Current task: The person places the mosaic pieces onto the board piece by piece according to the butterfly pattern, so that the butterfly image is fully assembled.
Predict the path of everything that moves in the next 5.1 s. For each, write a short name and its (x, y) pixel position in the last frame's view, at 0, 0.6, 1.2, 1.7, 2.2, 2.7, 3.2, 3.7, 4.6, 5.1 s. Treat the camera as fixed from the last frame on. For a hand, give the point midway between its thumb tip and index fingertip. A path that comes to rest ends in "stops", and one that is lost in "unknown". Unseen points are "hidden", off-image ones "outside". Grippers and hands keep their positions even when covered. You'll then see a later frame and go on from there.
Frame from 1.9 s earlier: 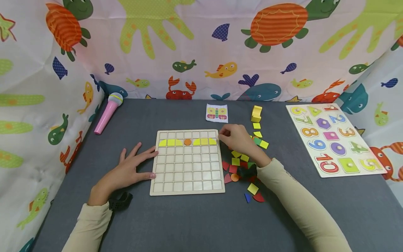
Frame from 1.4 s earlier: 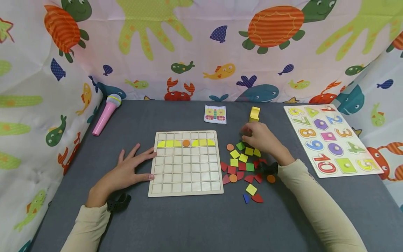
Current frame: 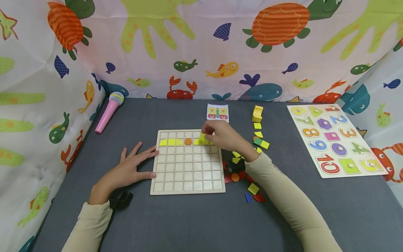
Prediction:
yellow square tile: (203, 137) (168, 145) (162, 149) stops
orange round tile: (232, 146) (232, 146) (232, 146) (232, 146) (232, 146) (232, 146) (232, 146) (231, 146) (199, 143) (174, 148)
right hand: (205, 135) (170, 143) (164, 146) (163, 147) (166, 147) (202, 140) (228, 142) (231, 147) (200, 145) (178, 146)

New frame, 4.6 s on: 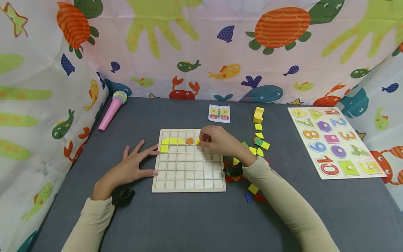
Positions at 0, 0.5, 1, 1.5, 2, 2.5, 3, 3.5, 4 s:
orange round tile: (201, 143) (176, 147) (172, 148) stops
right hand: (202, 144) (179, 145) (175, 147) (175, 148) (177, 147) (212, 137) (236, 146) (236, 153) (237, 154)

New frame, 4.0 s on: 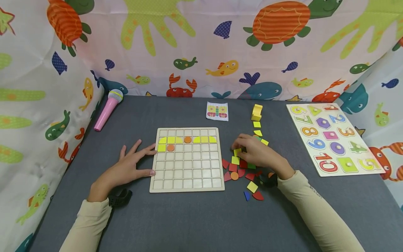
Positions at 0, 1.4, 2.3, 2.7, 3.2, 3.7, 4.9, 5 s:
yellow square tile: (237, 152) (193, 146) (178, 147) stops
right hand: (236, 152) (195, 143) (182, 145) (182, 146) (208, 140) (232, 142) (241, 142) (241, 141)

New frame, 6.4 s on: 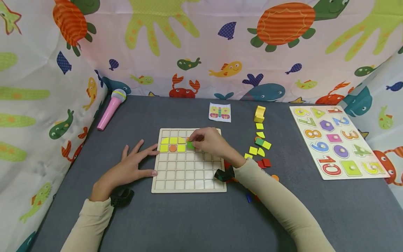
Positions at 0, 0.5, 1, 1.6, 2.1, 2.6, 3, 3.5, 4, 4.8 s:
yellow square tile: (259, 126) (259, 126) (259, 126) (259, 126) (259, 126) (259, 126) (259, 126) (260, 129) (259, 129) (219, 137)
right hand: (193, 143) (191, 144) (190, 146) (204, 142) (245, 133) (261, 126) (259, 127) (260, 129) (261, 127) (222, 134)

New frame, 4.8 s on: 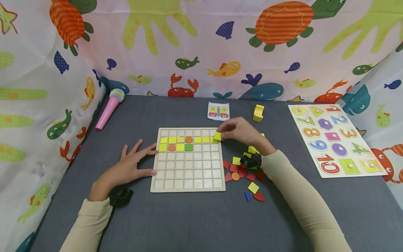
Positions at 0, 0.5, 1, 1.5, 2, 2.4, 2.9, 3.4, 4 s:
yellow square tile: (218, 136) (200, 144) (198, 147) stops
right hand: (221, 133) (202, 141) (200, 145) (209, 139) (238, 136) (257, 133) (256, 133) (255, 137) (252, 134)

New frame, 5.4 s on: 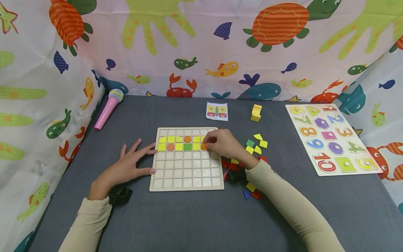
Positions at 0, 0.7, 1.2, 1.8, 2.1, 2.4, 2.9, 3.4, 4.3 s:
yellow square tile: (263, 144) (263, 144) (263, 144) (263, 144) (263, 143) (264, 143) (246, 138) (222, 140) (214, 146)
right hand: (206, 144) (209, 145) (237, 138) (265, 138) (264, 144) (264, 143) (248, 137) (224, 138) (215, 143)

